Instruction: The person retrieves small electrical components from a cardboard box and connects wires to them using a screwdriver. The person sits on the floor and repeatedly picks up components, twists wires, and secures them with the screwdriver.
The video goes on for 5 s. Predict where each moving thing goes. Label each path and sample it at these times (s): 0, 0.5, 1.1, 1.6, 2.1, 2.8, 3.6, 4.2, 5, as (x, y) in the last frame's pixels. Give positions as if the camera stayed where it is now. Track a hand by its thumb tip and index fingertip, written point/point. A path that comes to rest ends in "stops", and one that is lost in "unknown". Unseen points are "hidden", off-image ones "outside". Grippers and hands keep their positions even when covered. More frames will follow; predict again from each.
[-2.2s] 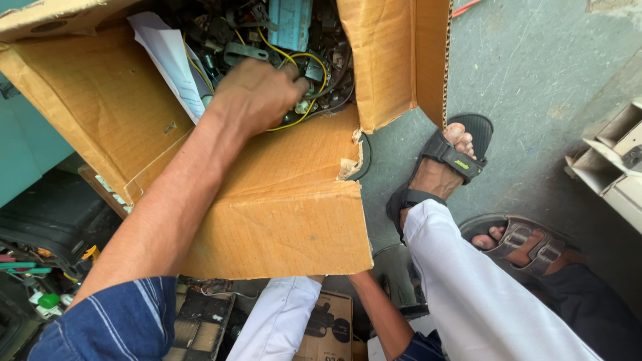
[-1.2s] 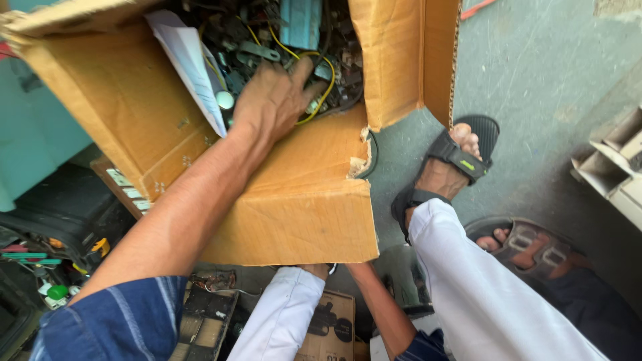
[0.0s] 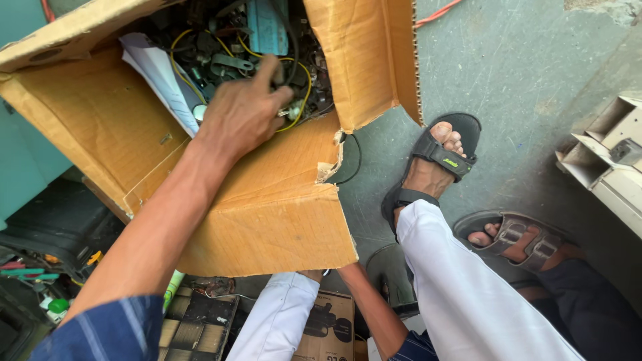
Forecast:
small white and black relay: hidden hidden hidden hidden hidden (303, 61) (299, 71) (291, 78) (270, 236)
left hand: (272, 105)/(279, 100) (287, 94)/(302, 85) (284, 96)/(276, 89) (277, 70)/(294, 68) (291, 69)/(287, 84) (249, 105)/(242, 95) (290, 79)/(293, 64) (284, 87)/(268, 74) (275, 231)/(273, 234)

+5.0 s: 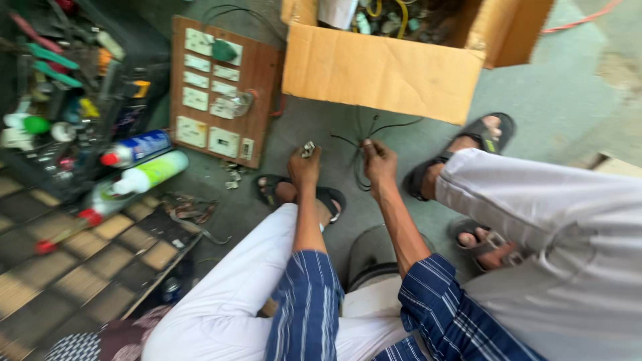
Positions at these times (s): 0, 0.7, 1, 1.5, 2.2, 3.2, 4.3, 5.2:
small white and black relay: (308, 149) (322, 155) (340, 152) (342, 157) (345, 178) stops
black test lead wires: (366, 140) (376, 150) (377, 157) (376, 160) (379, 155) (377, 177) stops
left hand: (318, 144)/(311, 149) (329, 155)/(320, 146) (320, 153)/(323, 151) (348, 160)/(340, 154) (357, 172)/(365, 162) (353, 203)/(356, 204) (356, 199)/(361, 205) (357, 198)/(361, 204)
right hand: (366, 140)/(359, 145) (382, 149)/(376, 151) (382, 155)/(377, 157) (381, 158)/(375, 161) (381, 156)/(376, 158) (373, 170)/(372, 163) (365, 176)/(368, 173) (366, 174)/(368, 172)

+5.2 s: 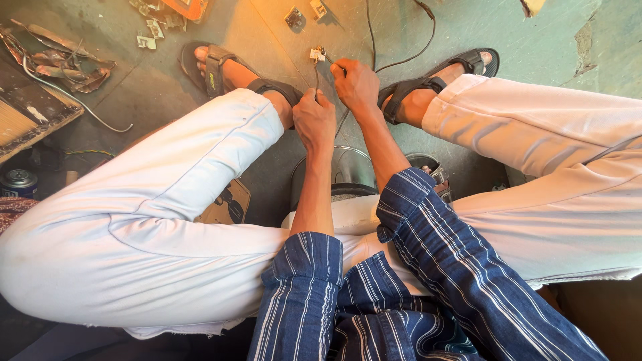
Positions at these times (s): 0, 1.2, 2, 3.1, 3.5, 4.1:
black test lead wires: (346, 72) (345, 70) (344, 71) (345, 71) (345, 55) (358, 30)
left hand: (320, 90)/(320, 102) (318, 91)/(318, 102) (316, 93)/(317, 99) (318, 92)/(318, 104) (324, 85)/(327, 96) (338, 40)/(340, 51)
right hand: (334, 66)/(335, 67) (333, 64)/(333, 67) (331, 63)/(332, 67) (331, 65)/(333, 67) (339, 48)/(338, 51) (365, 31)/(355, 34)

